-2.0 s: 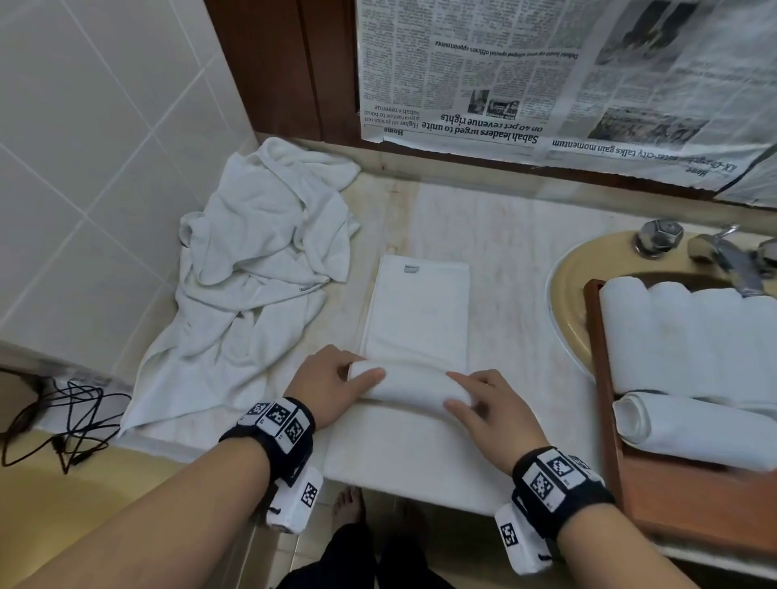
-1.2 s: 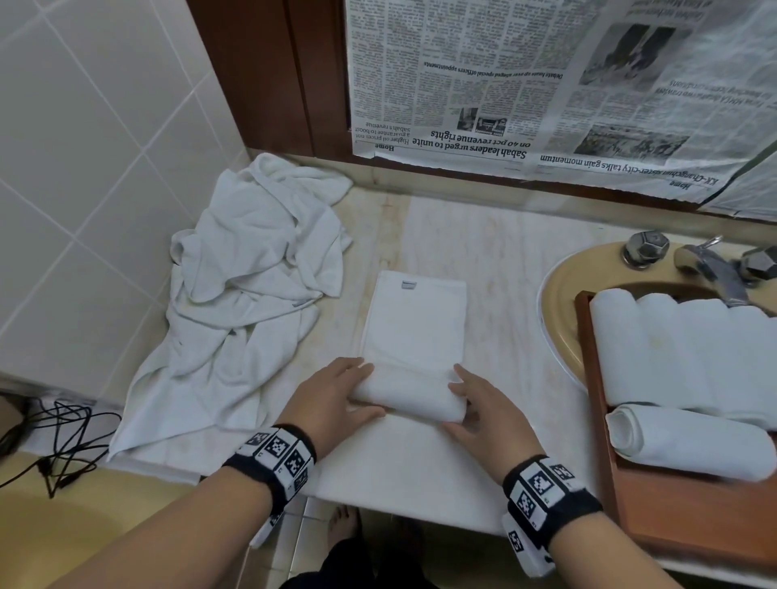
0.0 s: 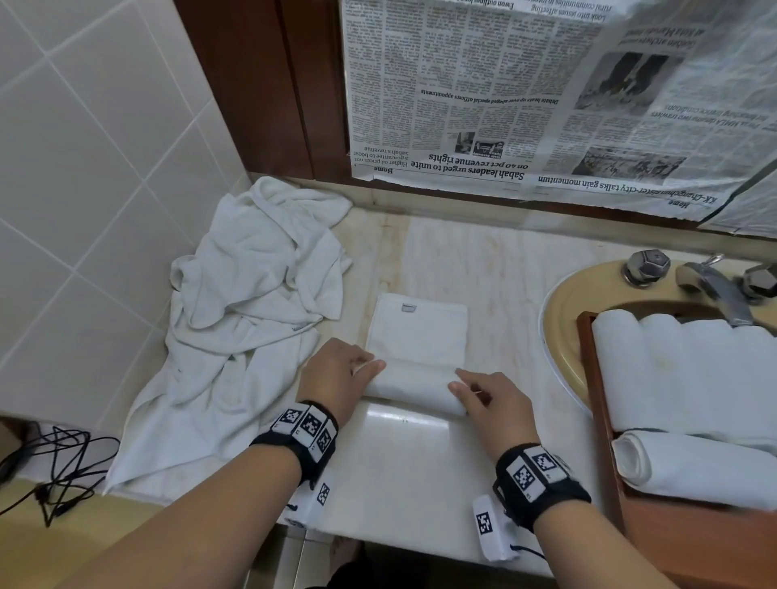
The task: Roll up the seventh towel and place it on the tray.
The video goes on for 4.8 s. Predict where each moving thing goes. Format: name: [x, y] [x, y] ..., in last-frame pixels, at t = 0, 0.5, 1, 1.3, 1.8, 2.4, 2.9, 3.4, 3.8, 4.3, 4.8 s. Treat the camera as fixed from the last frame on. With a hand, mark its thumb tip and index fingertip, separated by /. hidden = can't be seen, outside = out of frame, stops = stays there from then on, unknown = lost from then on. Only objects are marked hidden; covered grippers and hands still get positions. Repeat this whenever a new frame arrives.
white hand towel: [414, 380] [415, 403] [416, 399] [417, 388] [415, 400] [412, 403] [414, 383] [416, 394] [411, 437] [410, 417] [418, 418]
left hand: [380, 360]/[370, 357] [379, 417]/[372, 382] [374, 381]/[348, 418] [376, 364]/[359, 383] [388, 420]/[374, 375] [372, 391]/[361, 409] [380, 350]/[352, 387] [389, 393]/[368, 364] [374, 443]/[368, 421] [372, 393]/[365, 425] [382, 381]/[373, 402]
right hand: [456, 383]/[456, 372] [455, 431]/[459, 393] [465, 397]/[476, 428] [465, 378]/[472, 372] [452, 431]/[461, 387] [452, 410]/[453, 401] [460, 365]/[473, 366] [447, 419]/[467, 374] [451, 449]/[461, 410] [447, 398]/[455, 420] [457, 406]/[467, 422]

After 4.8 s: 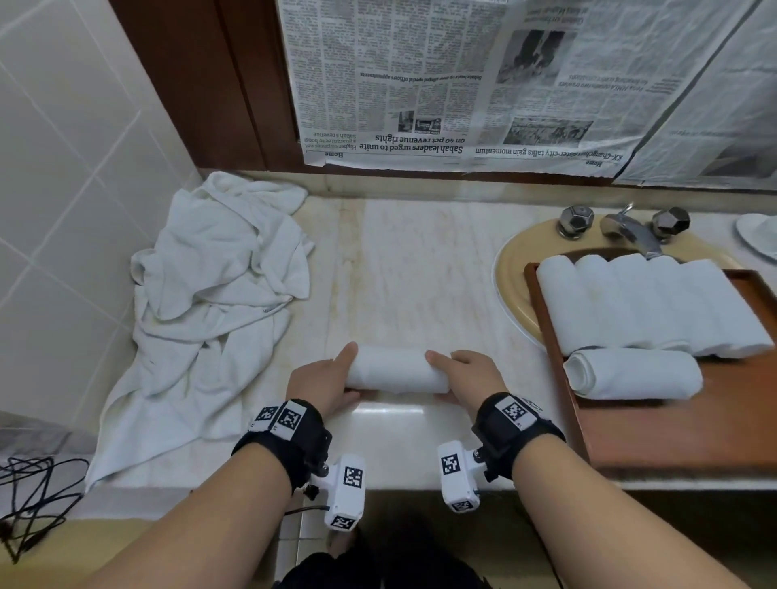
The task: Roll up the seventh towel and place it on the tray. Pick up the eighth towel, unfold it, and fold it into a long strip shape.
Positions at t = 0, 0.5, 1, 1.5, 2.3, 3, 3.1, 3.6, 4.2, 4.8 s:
white hand towel: [395, 370] [591, 352] outside outside [759, 373] [763, 374] [766, 374] outside hidden hidden
left hand: [357, 341]/[351, 365] [552, 337]/[536, 342] outside/[761, 347] outside/[723, 360] [722, 395]/[697, 357] [730, 397]/[703, 349] [731, 399]/[704, 348] [682, 368]/[632, 328] [251, 364]/[199, 358] [207, 367]/[169, 349]
right hand: [428, 352]/[439, 368] [663, 353]/[640, 344] outside outside outside/[775, 352] outside outside [757, 377]/[765, 323] [338, 308]/[325, 264] [205, 281]/[206, 258]

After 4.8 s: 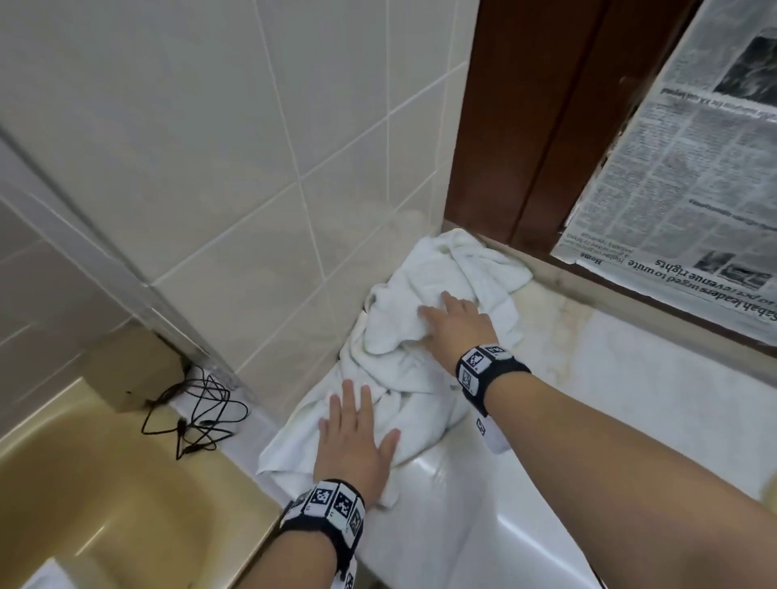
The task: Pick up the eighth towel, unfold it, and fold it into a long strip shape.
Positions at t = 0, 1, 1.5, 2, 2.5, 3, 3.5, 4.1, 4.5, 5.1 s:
white hand towel: [419, 304] outside outside outside outside outside outside outside [628, 570] [599, 484]

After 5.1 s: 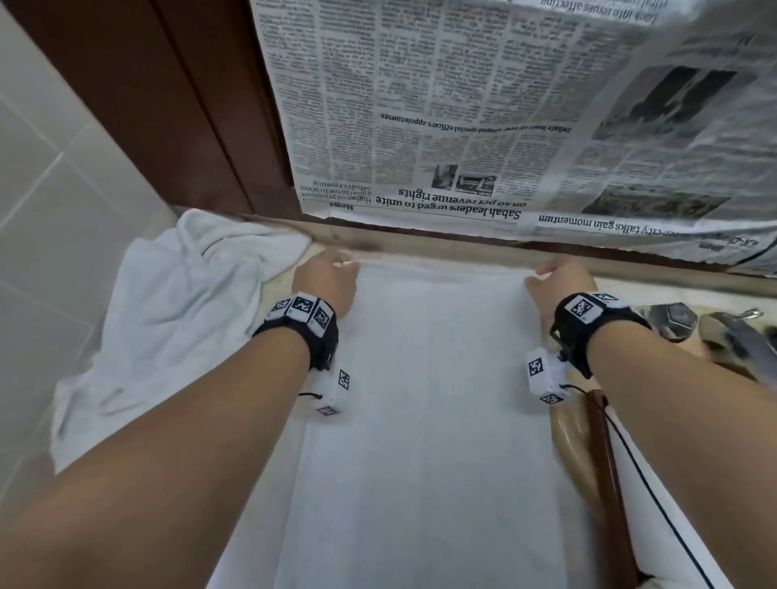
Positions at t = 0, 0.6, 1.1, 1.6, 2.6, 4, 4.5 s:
white hand towel: [435, 425] [420, 438] [417, 464] [376, 438] [373, 487] [390, 478] [385, 483]
left hand: [357, 266]/[349, 261] [557, 480]/[519, 481] [560, 503]/[542, 506] [378, 477]/[381, 493] outside [304, 581]/[289, 579] [294, 581]/[293, 587]
right hand: [530, 279]/[542, 275] [546, 291]/[549, 310] [552, 280]/[550, 292] [448, 240]/[444, 259] [363, 353]/[354, 305] [408, 303]/[405, 280] [396, 297]/[408, 296]

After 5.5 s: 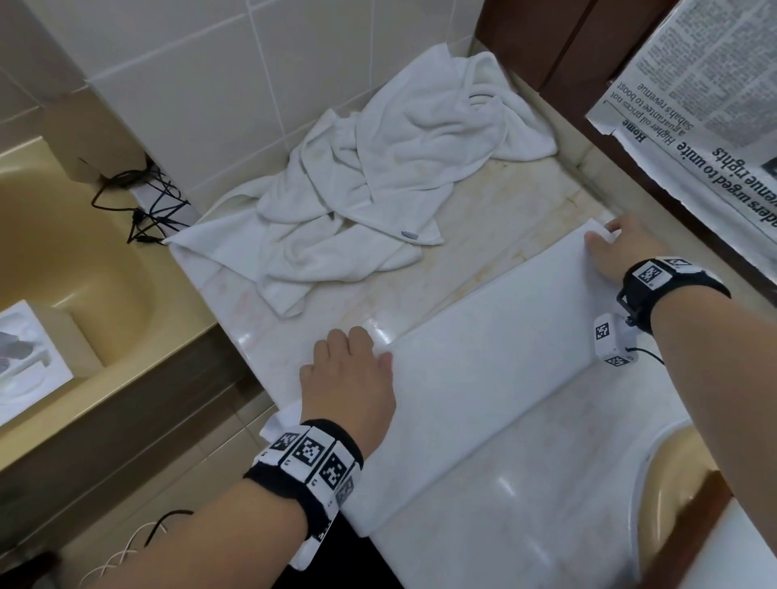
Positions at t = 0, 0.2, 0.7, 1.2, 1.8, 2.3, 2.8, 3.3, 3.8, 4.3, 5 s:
white hand towel: [474, 370] [473, 368] [477, 362] [465, 367] [472, 371] [507, 357] [506, 353] [510, 348] [505, 354] [499, 360] [497, 364]
left hand: [391, 356]/[369, 352] [459, 412]/[410, 336] [485, 460]/[406, 341] [454, 447]/[402, 344] [456, 461]/[412, 342] [453, 475]/[410, 350] [392, 462]/[409, 399] [371, 437]/[377, 431] [368, 436]/[368, 432] [358, 437]/[363, 431] [320, 446]/[339, 445]
right hand: [592, 235]/[613, 231] [553, 266]/[598, 225] [522, 305]/[567, 232] [490, 335]/[525, 265] [479, 352]/[500, 283] [497, 322]/[523, 261] [492, 335]/[520, 289] [439, 506]/[446, 477] [442, 494]/[454, 508] [440, 499]/[455, 490] [396, 537]/[442, 490]

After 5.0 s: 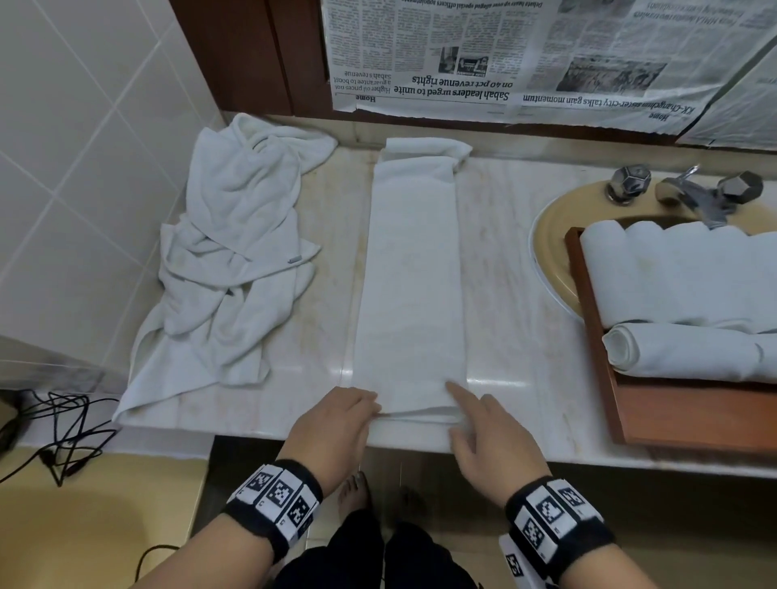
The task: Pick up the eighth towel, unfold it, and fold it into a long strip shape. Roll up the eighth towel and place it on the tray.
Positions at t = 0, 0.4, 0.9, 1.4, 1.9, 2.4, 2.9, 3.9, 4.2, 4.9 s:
left hand: [363, 434]/[374, 419] [403, 429]/[393, 364] [397, 448]/[396, 408] [369, 446]/[388, 419] [375, 435]/[374, 435] [380, 418]/[357, 415] [350, 443]/[370, 419] [366, 408]/[352, 418] [376, 396]/[360, 400] [368, 414]/[362, 408]
right hand: [452, 426]/[451, 376] [430, 448]/[440, 379] [434, 454]/[432, 396] [456, 452]/[438, 425] [453, 440]/[447, 440] [452, 430]/[466, 414] [459, 447]/[446, 439] [456, 417]/[453, 416] [458, 411]/[453, 399] [456, 434]/[447, 413]

